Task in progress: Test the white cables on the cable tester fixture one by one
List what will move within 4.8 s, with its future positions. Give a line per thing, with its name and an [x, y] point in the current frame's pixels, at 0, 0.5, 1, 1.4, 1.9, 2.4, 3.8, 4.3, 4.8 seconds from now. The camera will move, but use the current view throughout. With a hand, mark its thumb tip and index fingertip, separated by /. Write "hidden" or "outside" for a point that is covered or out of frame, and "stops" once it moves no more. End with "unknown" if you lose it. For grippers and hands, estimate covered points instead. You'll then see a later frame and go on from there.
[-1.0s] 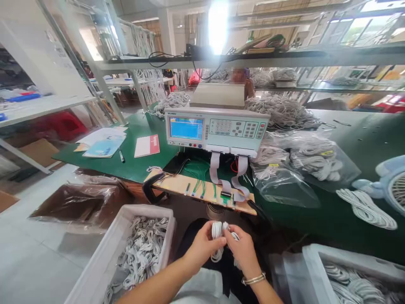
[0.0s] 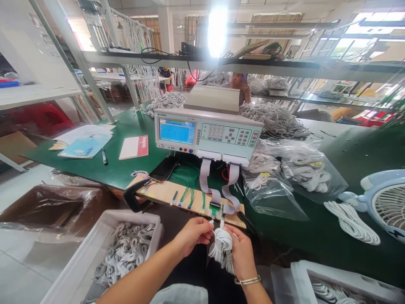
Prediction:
coiled white cable: [230, 263] [235, 273] [231, 262] [227, 254] [216, 275] [211, 265] hidden [211, 249] [221, 247]
left hand: [214, 225]/[211, 229] [215, 224]/[214, 229] [213, 213]/[221, 221] [215, 217]/[221, 225] [193, 249]/[190, 251] [223, 254]/[227, 267] unknown
right hand: [225, 226]/[221, 223] [226, 232]/[221, 229] [221, 223]/[216, 223] [220, 228]/[216, 233] [209, 249]/[203, 258] [227, 261]/[216, 253] unknown

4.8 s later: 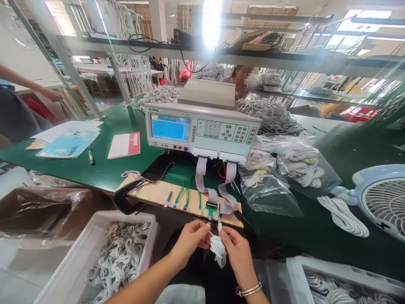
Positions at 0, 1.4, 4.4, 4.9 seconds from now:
coiled white cable: [218, 250] [216, 237] hidden hidden
left hand: [209, 225]/[210, 232] [209, 216]/[216, 222] unknown

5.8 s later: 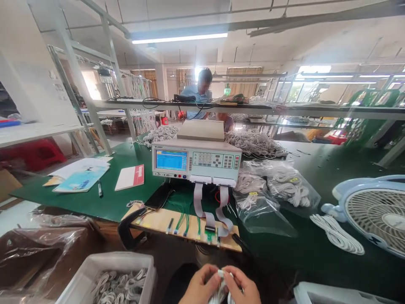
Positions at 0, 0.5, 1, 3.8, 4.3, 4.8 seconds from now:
coiled white cable: [220, 289] [223, 296] [218, 280] hidden hidden hidden
coiled white cable: [231, 298] hidden hidden [207, 275] [215, 280] [214, 269]
left hand: [222, 277]/[221, 275] [213, 260]/[211, 265] [205, 248]/[205, 255] [219, 284]/[213, 265] [212, 282]/[212, 267] [206, 253]/[203, 255]
right hand: [224, 272]/[222, 273] [223, 264]/[221, 259] [216, 249]/[214, 250] [217, 269]/[214, 272] [218, 261]/[217, 254] [214, 250]/[211, 245]

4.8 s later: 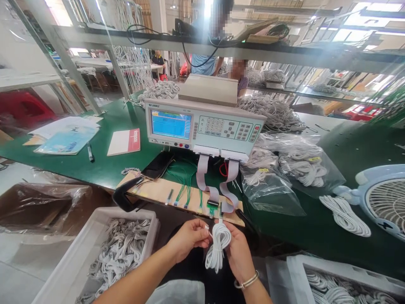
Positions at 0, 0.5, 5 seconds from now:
left hand: [210, 231]/[207, 230] [213, 224]/[209, 229] [224, 269]/[221, 234]
right hand: [219, 228]/[215, 220] [223, 236]/[220, 229] [225, 249]/[222, 252]

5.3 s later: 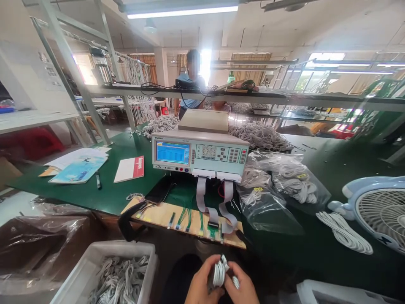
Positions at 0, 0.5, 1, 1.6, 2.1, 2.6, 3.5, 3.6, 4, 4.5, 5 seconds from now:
coiled white cable: [219, 274] [227, 286] [224, 278] [219, 272] [218, 267] [217, 264] hidden hidden hidden hidden hidden
coiled white cable: [235, 283] outside [242, 301] [241, 292] [233, 296] [231, 288] [227, 275] [227, 274] [209, 279] [211, 290] [225, 280]
left hand: [222, 297]/[221, 257] [212, 257]/[220, 267] [206, 265]/[213, 256] [214, 247]/[212, 253] [211, 242]/[214, 247] [208, 231]/[217, 241] outside/[179, 284] unknown
right hand: [223, 271]/[221, 268] [229, 263]/[224, 257] [222, 249]/[217, 244] [225, 261]/[222, 256] [222, 255]/[218, 252] [218, 242]/[212, 242] [208, 267]/[203, 269] [203, 275]/[196, 271] [224, 279]/[221, 273] [221, 278]/[218, 267] [221, 251]/[218, 247]

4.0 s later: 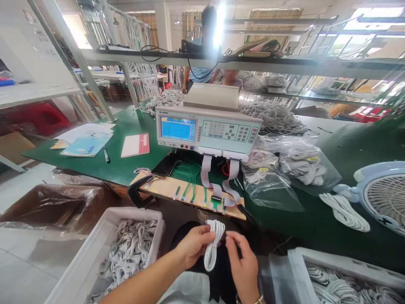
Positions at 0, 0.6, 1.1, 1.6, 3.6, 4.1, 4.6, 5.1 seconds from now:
coiled white cable: [213, 242] [214, 250] [227, 244] [225, 240] hidden hidden hidden hidden
coiled white cable: hidden hidden hidden hidden hidden outside [240, 258] [215, 232]
coiled white cable: hidden hidden hidden hidden hidden hidden outside [228, 246]
left hand: [217, 235]/[219, 232] [217, 227]/[220, 225] [217, 220]/[214, 223] [216, 216]/[212, 220] unknown
right hand: [227, 243]/[224, 238] [223, 242]/[222, 234] [224, 222]/[222, 218] [228, 223]/[224, 219] unknown

